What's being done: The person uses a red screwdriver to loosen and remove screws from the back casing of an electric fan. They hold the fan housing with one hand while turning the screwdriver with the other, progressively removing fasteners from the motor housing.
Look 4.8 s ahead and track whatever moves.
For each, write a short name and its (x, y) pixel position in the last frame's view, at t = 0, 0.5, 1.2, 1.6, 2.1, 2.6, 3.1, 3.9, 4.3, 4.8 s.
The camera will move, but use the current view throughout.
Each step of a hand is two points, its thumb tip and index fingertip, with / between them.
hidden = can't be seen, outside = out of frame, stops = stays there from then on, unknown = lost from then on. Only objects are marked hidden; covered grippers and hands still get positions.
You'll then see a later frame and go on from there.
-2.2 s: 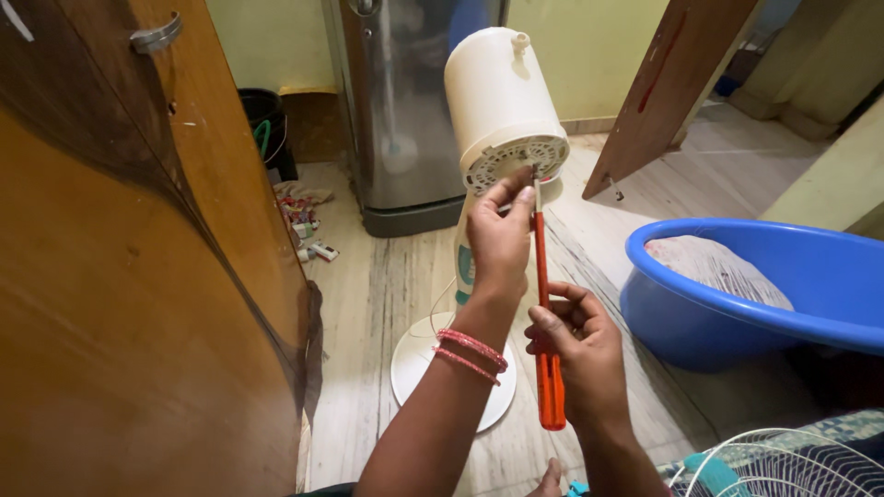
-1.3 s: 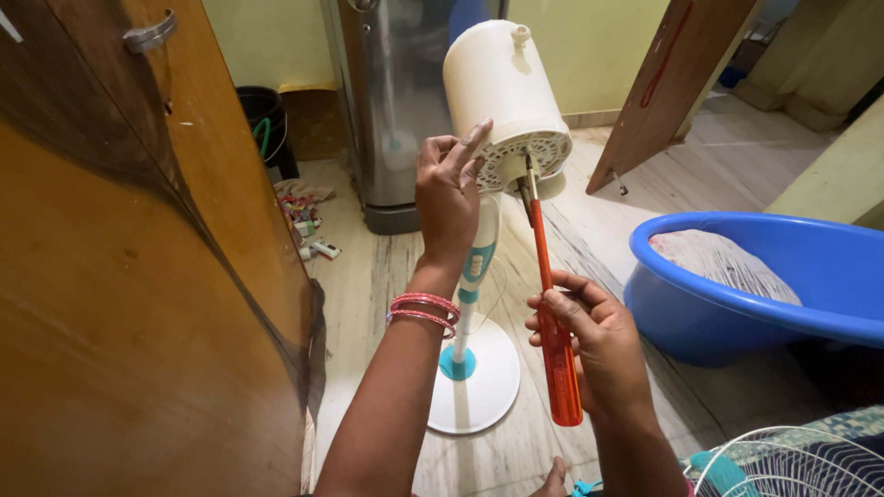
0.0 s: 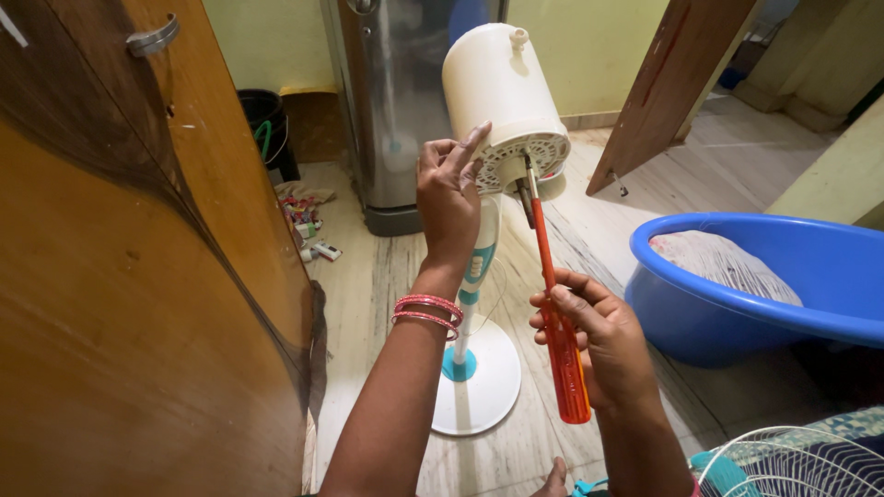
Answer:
right hand: (562, 292)/(550, 277) (561, 292)/(550, 277) (564, 293)/(551, 277) (580, 285)/(556, 276) (581, 285)/(556, 276) (580, 286)/(558, 277) (581, 285)/(557, 276) (573, 288)/(555, 277) (557, 296)/(554, 275) (544, 301)/(550, 275)

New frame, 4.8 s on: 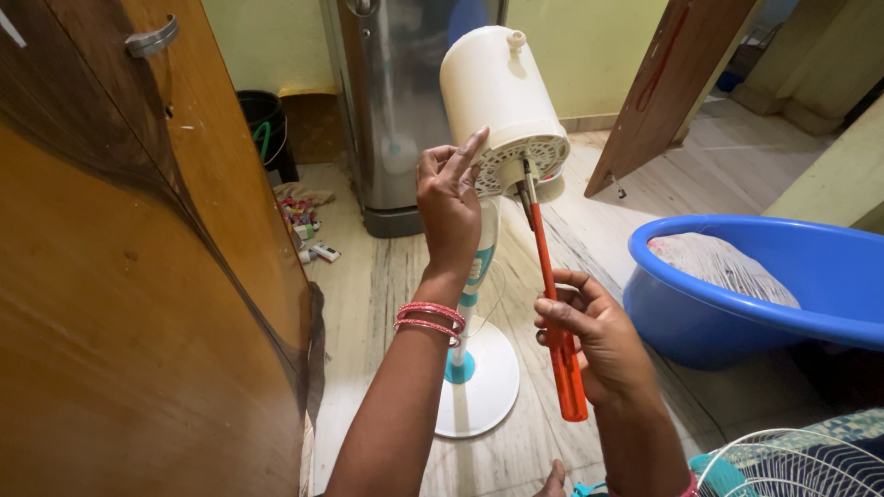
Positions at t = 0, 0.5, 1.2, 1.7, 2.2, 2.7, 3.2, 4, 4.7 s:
red screwdriver: (551, 300) (547, 296) (545, 295) (542, 295) (544, 297) (549, 298) (551, 299) (550, 301) (532, 291)
left hand: (471, 172)/(483, 128) (491, 181)/(487, 177) (544, 201)/(525, 196) (537, 199)/(532, 194) (530, 198)/(533, 195) (528, 198)/(532, 193) (529, 200)/(533, 193) (530, 202)/(533, 195) (518, 198)/(524, 190)
right hand: (544, 304)/(550, 277) (537, 309)/(549, 274) (536, 315)/(547, 272) (567, 291)/(532, 285) (569, 295)/(530, 289) (565, 295)/(537, 285) (563, 299)/(538, 287) (561, 302)/(538, 288) (548, 270)/(520, 270)

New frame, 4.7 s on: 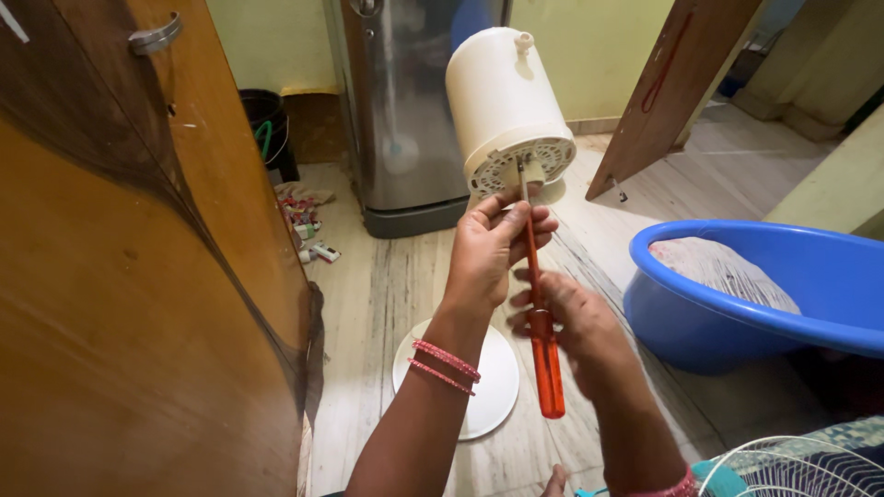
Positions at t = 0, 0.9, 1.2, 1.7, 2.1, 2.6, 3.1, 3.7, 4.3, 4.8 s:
red screwdriver: (536, 297) (506, 282) (505, 281) (505, 280) (510, 283) stops
left hand: (522, 203)/(528, 195) (492, 203)/(499, 190) (492, 203)/(498, 192) (493, 202)/(499, 191) (498, 206)/(504, 194) (501, 210)/(507, 197) stops
right hand: (552, 276)/(524, 275) (530, 162)/(548, 165) (531, 161)/(544, 165) (528, 168)/(545, 166) (528, 167)/(547, 164) (531, 162)/(549, 159) (531, 160)/(561, 155) stops

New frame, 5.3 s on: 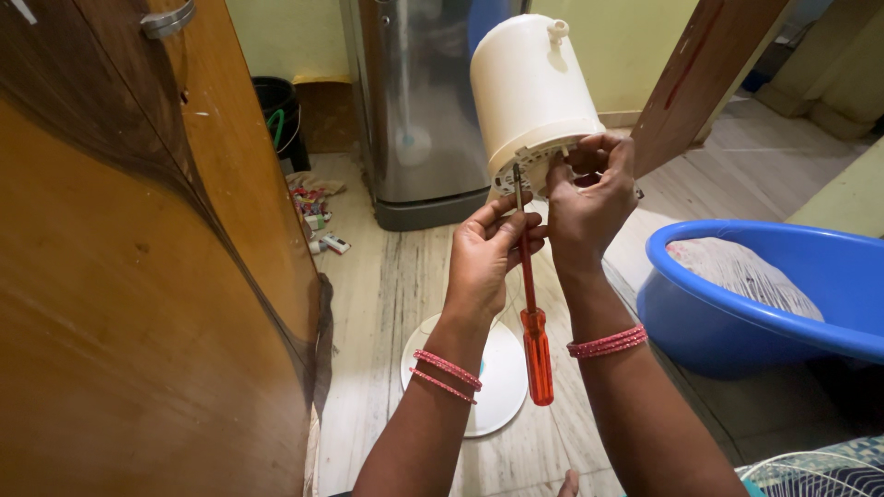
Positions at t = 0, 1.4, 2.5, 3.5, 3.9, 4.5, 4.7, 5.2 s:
red screwdriver: (529, 291) (527, 292) (559, 302) (596, 348) (593, 366) (569, 345) (557, 348) (584, 344)
left hand: (521, 211)/(526, 199) (519, 213)/(524, 202) (550, 219)/(557, 205) (595, 263)/(608, 245) (581, 271)/(594, 266) (532, 256)/(540, 253) (511, 247)/(517, 246) (476, 215)/(479, 212)
right hand: (557, 155)/(587, 149) (557, 163)/(588, 151) (573, 207)/(593, 194) (621, 255)/(630, 237) (608, 273)/(616, 254) (554, 339)/(555, 320) (541, 375)/(532, 360) (591, 371)/(559, 348)

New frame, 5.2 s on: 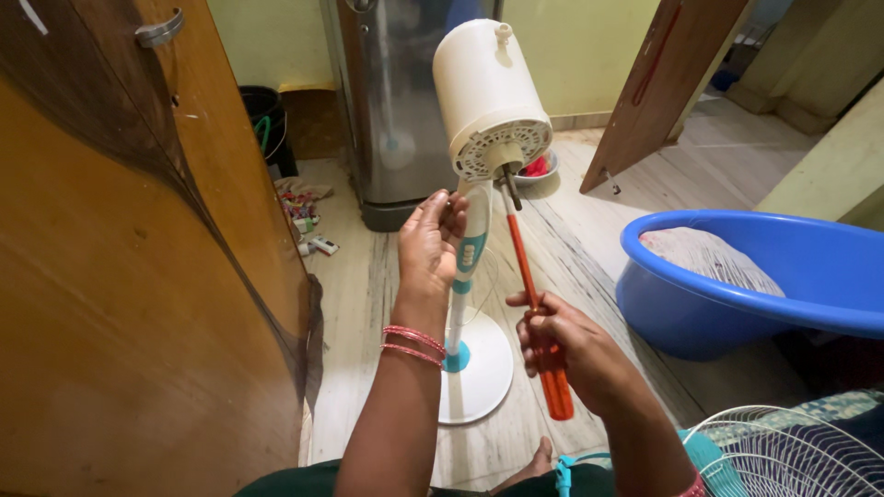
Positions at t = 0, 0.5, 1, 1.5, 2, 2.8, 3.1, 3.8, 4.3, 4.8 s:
red screwdriver: (532, 300) (514, 280) (513, 278) stops
left hand: (439, 196)/(443, 194) (447, 184)/(454, 181) (466, 168)/(452, 160) (460, 164)/(444, 164) (447, 171)/(447, 163) (450, 170)/(444, 157) (451, 172)/(446, 160) (501, 204)/(485, 219) (502, 209)/(492, 224) (492, 205)/(497, 218)
right hand: (537, 320)/(511, 306) (514, 284)/(492, 274) (514, 283)/(492, 272) (513, 281)/(491, 271) (516, 281)/(492, 270) (499, 290)/(497, 265) (497, 281)/(485, 255) (491, 292)/(513, 247) (487, 299)/(504, 256) (535, 278)/(496, 268)

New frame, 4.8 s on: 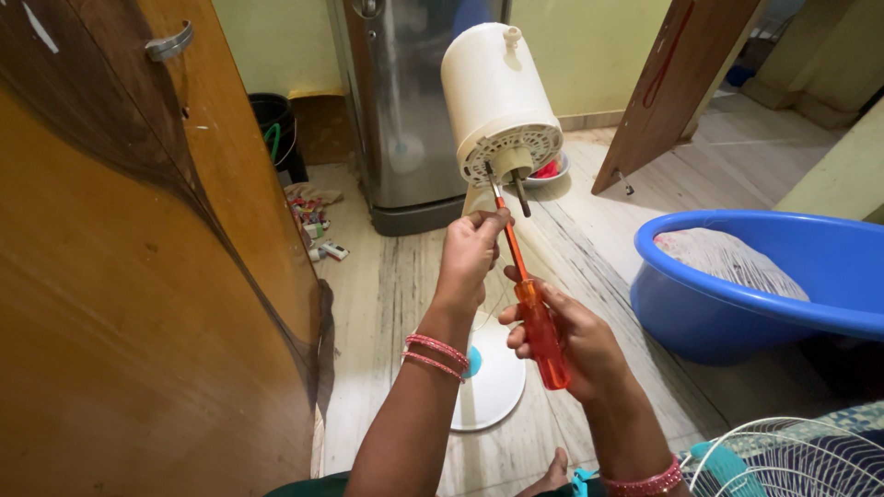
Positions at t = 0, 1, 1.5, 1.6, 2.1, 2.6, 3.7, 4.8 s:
left hand: (506, 212)/(511, 225) (511, 220)/(508, 230) (503, 217)/(518, 224) (503, 217)/(519, 224) (514, 225)/(508, 233) (503, 226)/(512, 233) stops
right hand: (551, 287)/(511, 276) (537, 294)/(507, 285) (547, 294)/(511, 282) (548, 293)/(519, 284) (516, 319)/(516, 280) (541, 303)/(499, 293) (543, 302)/(506, 310) (546, 301)/(513, 301)

